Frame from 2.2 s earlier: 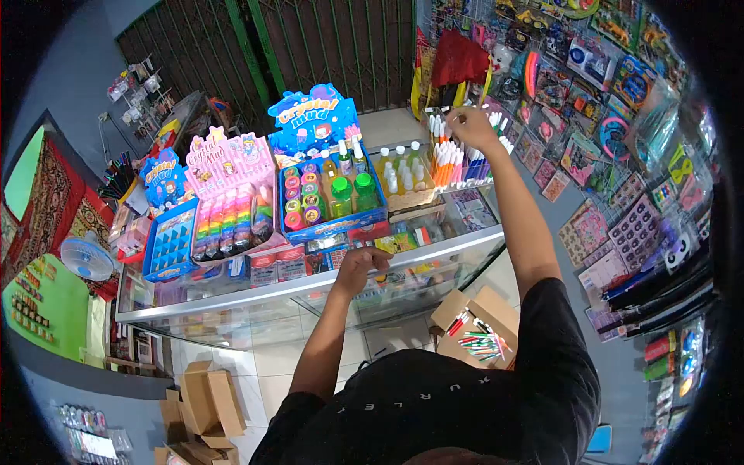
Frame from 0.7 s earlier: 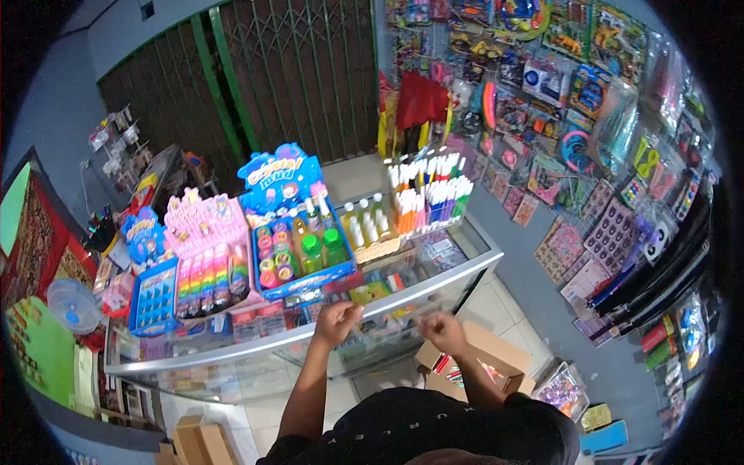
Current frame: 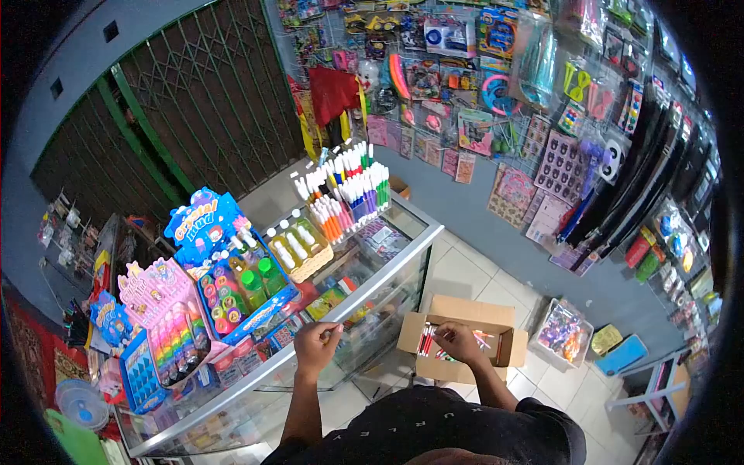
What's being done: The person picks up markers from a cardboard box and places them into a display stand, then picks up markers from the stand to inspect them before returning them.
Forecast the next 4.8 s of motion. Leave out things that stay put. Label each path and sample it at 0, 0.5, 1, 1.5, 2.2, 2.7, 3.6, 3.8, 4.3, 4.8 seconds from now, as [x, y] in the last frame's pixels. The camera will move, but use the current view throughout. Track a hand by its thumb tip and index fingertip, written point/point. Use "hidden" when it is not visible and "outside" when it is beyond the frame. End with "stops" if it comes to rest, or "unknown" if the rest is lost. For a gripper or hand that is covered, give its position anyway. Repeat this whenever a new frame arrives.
left hand: [340, 328]/[335, 327] [364, 308]/[360, 306] [366, 299]/[362, 299] [360, 297]/[357, 299] [354, 300]/[351, 303] [352, 301]/[347, 306] [356, 299]/[349, 304] stops
right hand: [436, 337]/[439, 334] [474, 324]/[477, 326] [489, 361]/[490, 365] [479, 367]/[478, 369] [462, 354]/[459, 352] [429, 340]/[424, 340] [443, 349]/[441, 349] [460, 335]/[461, 329] [458, 342]/[462, 344] [474, 343]/[478, 342]

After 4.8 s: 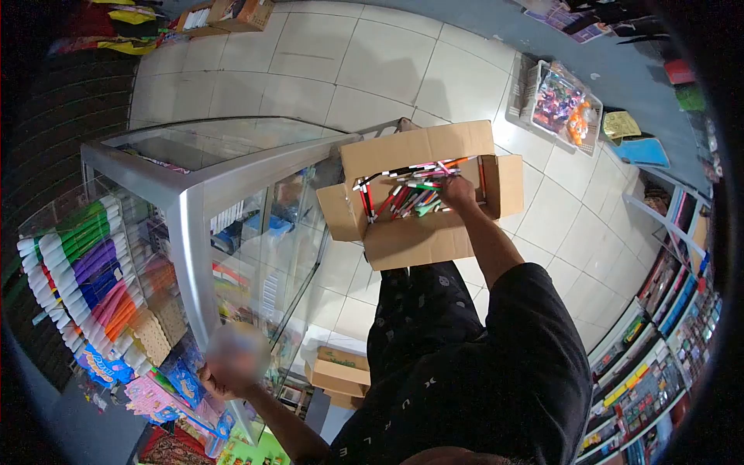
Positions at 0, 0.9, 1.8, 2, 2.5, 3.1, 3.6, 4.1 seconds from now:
red marker with white cap: hidden hidden hidden hidden [277, 439] [237, 413] [207, 406] hidden
green marker with white cap: hidden hidden [221, 425] [203, 431] [215, 421] [202, 415] [195, 407] [192, 410]
pale grey-green marker: hidden hidden [202, 418] [192, 426] [221, 422] [205, 417] hidden hidden
pink marker with white cap: hidden hidden [227, 431] [208, 408] [215, 422] [200, 418] [193, 412] [193, 415]
left hand: [213, 361]/[213, 360] [216, 362]/[214, 365] [225, 440]/[222, 421] [225, 420]/[225, 404] [224, 430]/[227, 419] [201, 419]/[199, 410] [194, 411]/[191, 402] [195, 413]/[196, 406]
right hand: [440, 189]/[445, 181] [434, 203]/[439, 200] [217, 425]/[221, 415] [206, 433]/[217, 423] [242, 431]/[250, 425] [247, 423]/[254, 413] [202, 419]/[205, 400] unknown

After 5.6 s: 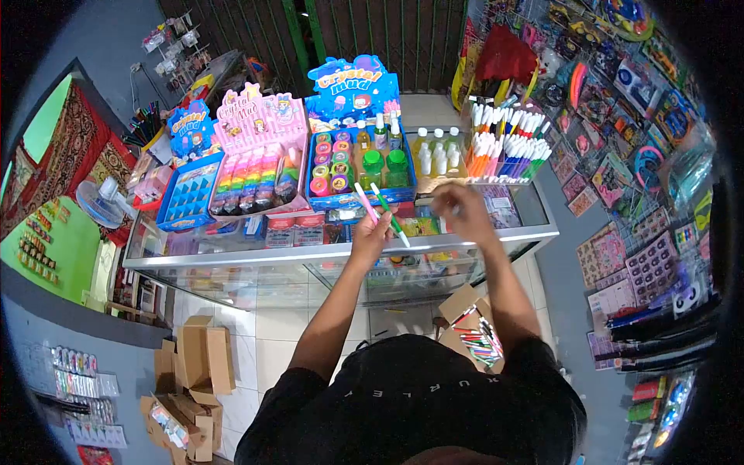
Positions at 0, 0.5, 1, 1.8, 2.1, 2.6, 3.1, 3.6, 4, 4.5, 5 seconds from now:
green marker with white cap: [389, 214] [401, 249] [530, 209] [544, 127] hidden hidden hidden hidden hidden hidden hidden
pale grey-green marker: hidden [392, 255] [355, 281] [349, 289] [360, 293] [389, 241] [413, 254] [527, 96] [515, 97] [508, 102] [508, 102]
pink marker with white cap: [369, 207] [376, 245] [354, 279] [349, 291] [351, 290] [368, 233] [383, 243] [352, 285] [342, 284] [374, 244] [398, 274]
left hand: [388, 214]/[394, 210] [394, 247]/[402, 243] [371, 280]/[378, 278] [368, 290]/[375, 287] [368, 289]/[375, 286] [392, 237]/[399, 221] [405, 251]/[414, 243] [367, 283]/[380, 274] [346, 283]/[357, 274] [379, 255]/[387, 246] [403, 273]/[405, 271]
right hand: [442, 209]/[437, 195] [428, 266]/[426, 259] [563, 211]/[561, 212] [551, 122]/[549, 121] [555, 122]/[555, 117] [454, 241]/[456, 232] [443, 264]/[444, 262] [556, 111]/[556, 109] [522, 88]/[527, 80] [436, 244]/[436, 230] [429, 279]/[425, 277]

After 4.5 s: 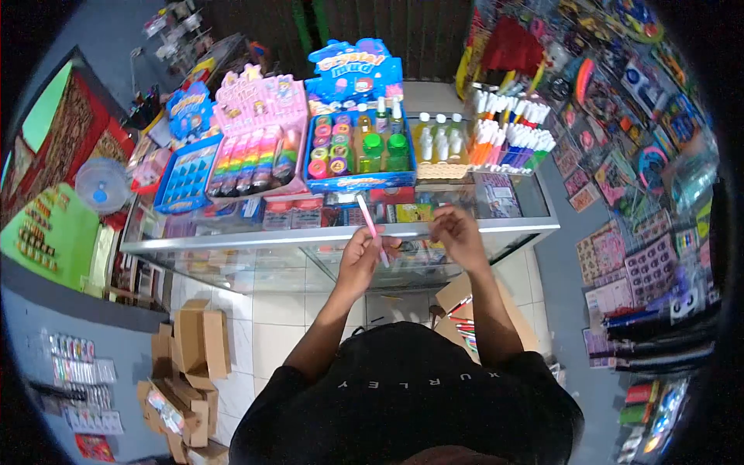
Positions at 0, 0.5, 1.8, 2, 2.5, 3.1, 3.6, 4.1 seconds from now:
pink marker with white cap: [371, 228] [395, 260] [519, 147] hidden hidden hidden hidden hidden
left hand: [376, 240]/[384, 231] [401, 258]/[403, 257] [366, 272]/[368, 268] [374, 270]/[378, 266] [443, 269]/[445, 270] [472, 285]/[473, 285] [460, 297]/[457, 296] [439, 308]/[435, 308]
right hand: [434, 230]/[435, 216] [426, 266]/[423, 263] [527, 145]/[524, 142] [480, 231]/[476, 230] [475, 309]/[477, 307] [505, 374]/[504, 374] [466, 381]/[466, 386] [495, 336]/[493, 333]

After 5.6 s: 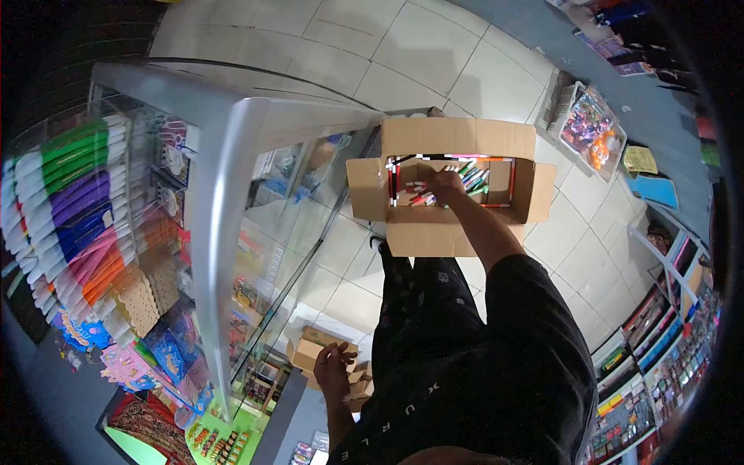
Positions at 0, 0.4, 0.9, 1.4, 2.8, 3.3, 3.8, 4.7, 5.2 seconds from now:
pink marker with white cap: hidden [431, 189] [285, 350] [232, 407] [93, 392] [50, 341] [66, 325] hidden hidden
brown marker with white cap: hidden hidden [282, 351] [228, 407] [244, 405] [258, 411] [257, 413] [227, 421] [199, 403]
red marker with white cap: hidden [434, 193] [289, 351] [228, 408] [252, 409] [266, 414] [265, 415] [239, 431] [254, 408]
red marker with white cap: hidden [427, 197] [276, 348] [222, 408] [242, 408] [253, 413] [254, 416] [220, 428] [238, 411]
left hand: [333, 350]/[335, 344] [313, 351]/[315, 341] [282, 395]/[272, 374] [210, 412]/[214, 399] [237, 408]/[241, 391] [246, 413]/[248, 398] [247, 414]/[248, 401] [217, 428]/[209, 417] [229, 410]/[222, 391]
right hand: [425, 187]/[431, 187] [434, 205]/[438, 202] [295, 366]/[293, 354] [258, 418]/[264, 402] [95, 430]/[88, 407] unknown

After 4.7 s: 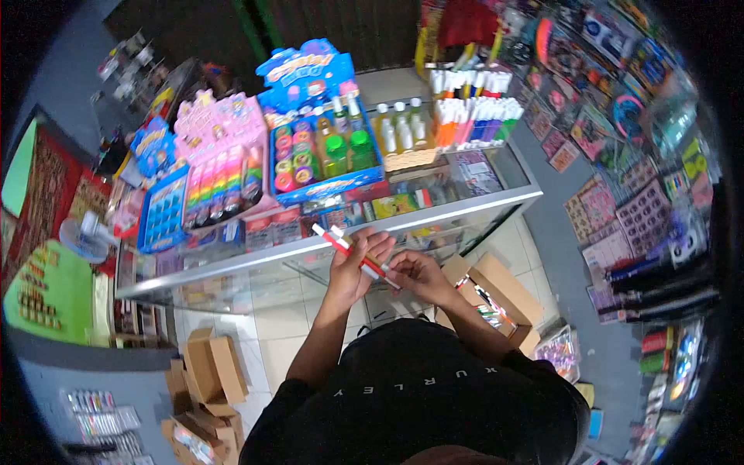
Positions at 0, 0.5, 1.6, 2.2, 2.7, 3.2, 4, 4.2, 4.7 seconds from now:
brown marker with white cap: [364, 252] [448, 211] [451, 69] [450, 82] [445, 84] hidden hidden hidden hidden
red marker with white cap: [371, 266] [357, 279] [334, 301] [331, 299] [329, 297] [341, 253] [515, 158] [535, 103] [522, 61]
red marker with white cap: [343, 249] [329, 269] [310, 299] [308, 297] [307, 295] [312, 247] [345, 282] [341, 286] [336, 295]
left hand: [361, 242]/[371, 230] [340, 256]/[348, 243] [318, 285]/[324, 274] unknown
right hand: [391, 278]/[389, 267] [476, 219]/[471, 221] [453, 48]/[458, 47] [465, 74]/[462, 68] [456, 83]/[450, 71] [404, 234]/[404, 229] [537, 160]/[531, 158] [550, 103]/[546, 102] [527, 47]/[532, 54]

